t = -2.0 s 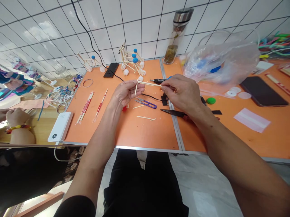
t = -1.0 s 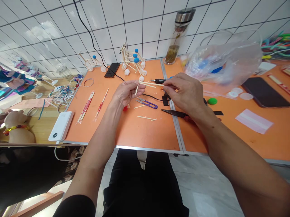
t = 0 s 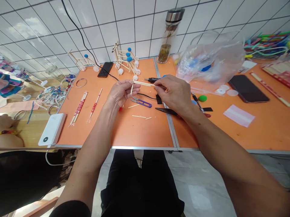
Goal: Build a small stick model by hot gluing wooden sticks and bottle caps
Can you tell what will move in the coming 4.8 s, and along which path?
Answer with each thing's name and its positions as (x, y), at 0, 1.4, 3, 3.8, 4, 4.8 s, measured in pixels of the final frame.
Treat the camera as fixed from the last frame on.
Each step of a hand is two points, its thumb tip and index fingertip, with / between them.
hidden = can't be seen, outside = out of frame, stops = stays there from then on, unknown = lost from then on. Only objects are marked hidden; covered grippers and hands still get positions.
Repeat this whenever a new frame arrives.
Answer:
T-shaped wooden stick assembly: (136, 84) (138, 85) (138, 85) (142, 106) (140, 109) (140, 109)
plain wooden stick: (148, 84) (149, 85) (148, 85) (150, 83) (150, 84) (150, 90)
left hand: (133, 82)/(135, 82) (136, 81)/(137, 84) (137, 81)/(138, 83) (141, 102)/(140, 105) (139, 99)/(137, 98) (146, 91)/(147, 92)

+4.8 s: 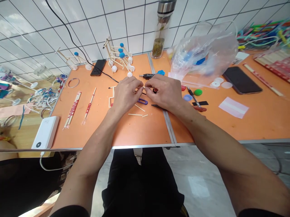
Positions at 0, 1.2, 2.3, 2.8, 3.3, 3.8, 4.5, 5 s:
plain wooden stick: (145, 87) (144, 68) (143, 61) (147, 66) (155, 73) (158, 77) (155, 80) (141, 89)
red-handled pliers: (159, 107) (178, 107) (134, 84) (135, 85) (144, 90) (147, 94) (148, 94) (155, 91)
left hand: (140, 88)/(142, 89) (128, 82)/(128, 84) (131, 80)/(130, 83) (134, 85)/(133, 87) (142, 90)/(140, 91) (146, 93)/(143, 95) (146, 95)/(142, 94) (144, 90)/(139, 92)
right hand: (149, 87)/(145, 88) (182, 112)/(181, 106) (145, 93)/(142, 90) (145, 93)/(143, 90) (151, 98)/(152, 100) (154, 102)/(154, 103) (152, 101)/(153, 104) (161, 100)/(166, 103)

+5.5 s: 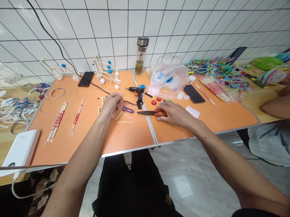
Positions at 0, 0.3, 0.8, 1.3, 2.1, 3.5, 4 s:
T-shaped wooden stick assembly: (123, 115) (123, 115) (123, 115) (123, 115) (123, 115) (125, 98) (127, 95)
left hand: (124, 96)/(121, 97) (122, 92)/(118, 93) (116, 91)/(114, 92) (115, 89)/(113, 91) (116, 84)/(111, 90) (116, 96)/(113, 91) (124, 95)/(124, 98)
right hand: (157, 117)/(157, 112) (148, 94)/(147, 95) (136, 82)/(138, 81) (133, 96)/(134, 97) (131, 113)/(132, 116) (136, 101)/(137, 102) (139, 98)/(139, 97)

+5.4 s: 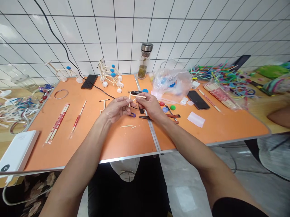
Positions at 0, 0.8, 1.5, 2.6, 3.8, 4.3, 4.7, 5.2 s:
T-shaped wooden stick assembly: (133, 96) (126, 91) (124, 89) (122, 87) (126, 88) (132, 86) (129, 87) (129, 88)
plain wooden stick: (140, 97) (139, 97) (137, 99) (129, 93) (124, 97) (117, 93) stops
left hand: (133, 100)/(131, 102) (126, 94)/(124, 96) (124, 92)/(122, 94) (123, 93)/(122, 94) (126, 97)/(129, 97) (122, 96)/(116, 91) (124, 96)/(118, 97) (124, 94)/(119, 97)
right hand: (134, 97)/(137, 99) (140, 91)/(142, 95) (137, 98)/(137, 96) (127, 92)/(129, 89) (127, 93)/(129, 95) (131, 89)/(135, 92) (128, 89)/(133, 94) (128, 91)/(133, 94)

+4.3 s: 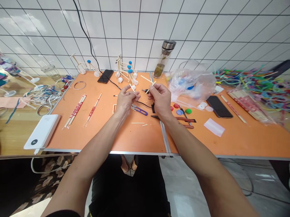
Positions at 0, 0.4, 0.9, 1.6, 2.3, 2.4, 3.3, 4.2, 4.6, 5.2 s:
T-shaped wooden stick assembly: (150, 83) (147, 83) (146, 85) (145, 85) stops
left hand: (137, 92)/(132, 87) (139, 92)/(133, 93) (139, 91)/(135, 93) (140, 90)/(137, 93) stops
right hand: (149, 86)/(151, 89) (146, 85)/(149, 91) (145, 87)/(149, 91) (143, 90)/(147, 92) stops

